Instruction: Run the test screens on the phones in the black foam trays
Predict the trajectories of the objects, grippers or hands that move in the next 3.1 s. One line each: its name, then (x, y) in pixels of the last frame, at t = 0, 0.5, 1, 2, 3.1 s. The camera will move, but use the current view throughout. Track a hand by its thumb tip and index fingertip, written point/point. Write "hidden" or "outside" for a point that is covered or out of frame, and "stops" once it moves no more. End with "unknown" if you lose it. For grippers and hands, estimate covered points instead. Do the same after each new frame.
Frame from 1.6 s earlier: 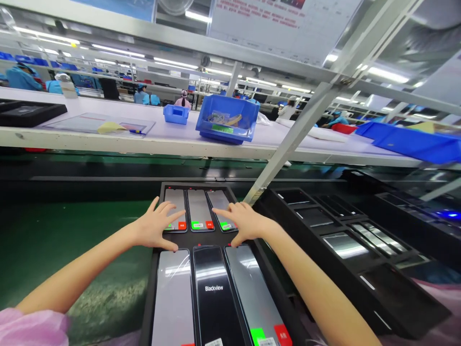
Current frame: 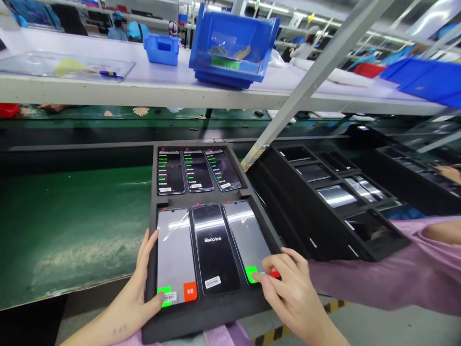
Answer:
left hand: (159, 285)/(151, 235) (160, 190)/(164, 183) (156, 186)/(165, 185) (164, 256)/(155, 213) (161, 270)/(154, 232)
right hand: (270, 278)/(255, 282) (241, 175)/(229, 185) (220, 178)/(212, 183) (246, 249)/(229, 244) (274, 263)/(256, 267)

